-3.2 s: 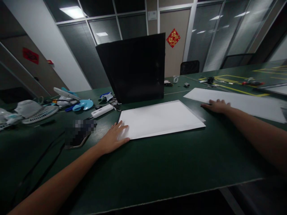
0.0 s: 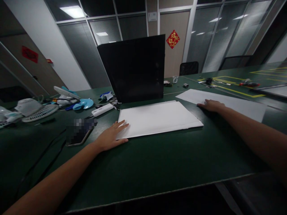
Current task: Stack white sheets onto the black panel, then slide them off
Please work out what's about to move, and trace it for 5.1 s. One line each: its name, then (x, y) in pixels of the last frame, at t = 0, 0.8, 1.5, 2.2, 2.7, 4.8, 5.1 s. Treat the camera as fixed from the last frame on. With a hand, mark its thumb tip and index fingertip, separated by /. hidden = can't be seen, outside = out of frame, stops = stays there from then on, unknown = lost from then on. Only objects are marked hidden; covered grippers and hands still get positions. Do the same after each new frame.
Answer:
white sheet: (222, 103) (171, 86) (156, 118) (155, 118) (156, 118) (228, 120) (231, 115)
left hand: (128, 139)/(128, 124) (127, 139)/(124, 120) (128, 139)/(128, 125) (128, 139)/(127, 124) (128, 139)/(128, 125) (178, 119)/(183, 115) (183, 116)/(189, 113)
right hand: (197, 105)/(206, 102) (191, 98)/(189, 93) (175, 112)/(173, 106) (181, 110)/(181, 105) (186, 104)/(184, 102) unknown

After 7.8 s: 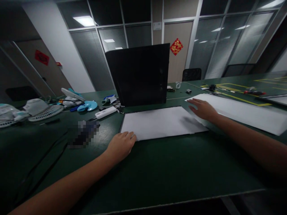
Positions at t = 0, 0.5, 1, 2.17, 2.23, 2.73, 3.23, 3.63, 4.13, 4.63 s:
white sheet: hidden hidden hidden (233, 112) (233, 112) (233, 112) (216, 106) (200, 100) (154, 125) (155, 124)
white sheet: (235, 112) (235, 110) (189, 108) (158, 122) (158, 122) (158, 122) (158, 122) (158, 122) hidden hidden
left hand: (131, 141)/(135, 139) (132, 141)/(139, 136) (133, 141)/(138, 136) (134, 140)/(139, 138) (134, 140)/(138, 139) (132, 141)/(141, 136) (132, 142)/(144, 136) (133, 140)/(145, 134) (134, 142)/(143, 136) (130, 141)/(139, 137)
right hand: (190, 108)/(188, 102) (210, 104)/(213, 108) (186, 111)/(178, 105) (169, 135)/(161, 132) (168, 136)/(161, 132) (202, 107)/(207, 101) unknown

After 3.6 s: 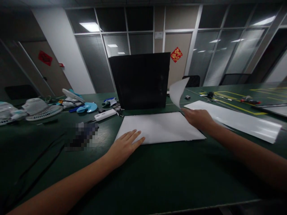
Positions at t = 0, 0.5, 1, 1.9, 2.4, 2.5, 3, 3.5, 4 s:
white sheet: (197, 107) (153, 130) (154, 128) stops
left hand: (131, 144)/(144, 139) (133, 146)/(142, 141) (129, 145)/(138, 141) (130, 145)/(137, 138) stops
right hand: (186, 115)/(184, 111) (168, 146)/(160, 142) (181, 145)/(168, 134) (182, 145)/(168, 132) (181, 142)/(168, 131) (181, 142)/(169, 131) (181, 141)/(171, 132) (183, 132)/(176, 124) (200, 116)/(207, 115)

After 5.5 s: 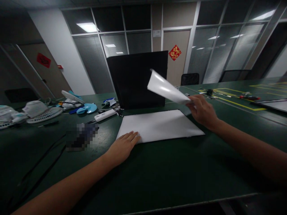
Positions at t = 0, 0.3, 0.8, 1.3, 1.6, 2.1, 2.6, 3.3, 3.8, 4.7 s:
flat black panel: hidden hidden hidden hidden hidden hidden hidden (171, 133) (171, 132) (209, 144)
glossy white sheet: (173, 93) (167, 123) (165, 124) (158, 125) (158, 126) (158, 127) (159, 125) (162, 120) (161, 121) (211, 132)
left hand: (132, 144)/(140, 138) (132, 144)/(137, 142) (137, 147)/(138, 149) (133, 146)/(142, 142) (133, 144)/(140, 140) (136, 148)/(134, 131) (136, 144)/(130, 129) (133, 143)/(130, 129) (135, 145)/(131, 128) (158, 131)/(162, 130)
right hand: (188, 106)/(187, 99) (167, 130)/(162, 123) (163, 133)/(157, 126) (164, 144)/(155, 137) (167, 141)/(157, 139) (169, 129)/(165, 122) (183, 119)/(183, 115) (192, 109)/(189, 102) (191, 111)/(187, 103) (268, 139)/(261, 132)

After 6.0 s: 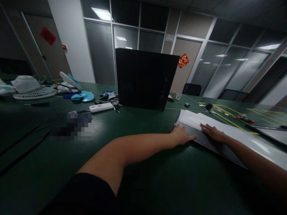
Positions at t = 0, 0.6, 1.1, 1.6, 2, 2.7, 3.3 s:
flat black panel: (211, 144) (178, 146) (153, 136) (157, 149) stops
glossy white sheet: (231, 136) (226, 131) (222, 128) (213, 117) (164, 132) (157, 132) (157, 132)
white sheet: hidden hidden hidden hidden (221, 131) (221, 131) (226, 133)
left hand: (188, 139)/(197, 137) (128, 155)/(149, 144) (116, 153)/(127, 142) (124, 148)/(130, 131) (125, 142)/(127, 124) (125, 144)/(126, 131) (126, 148)/(128, 130)

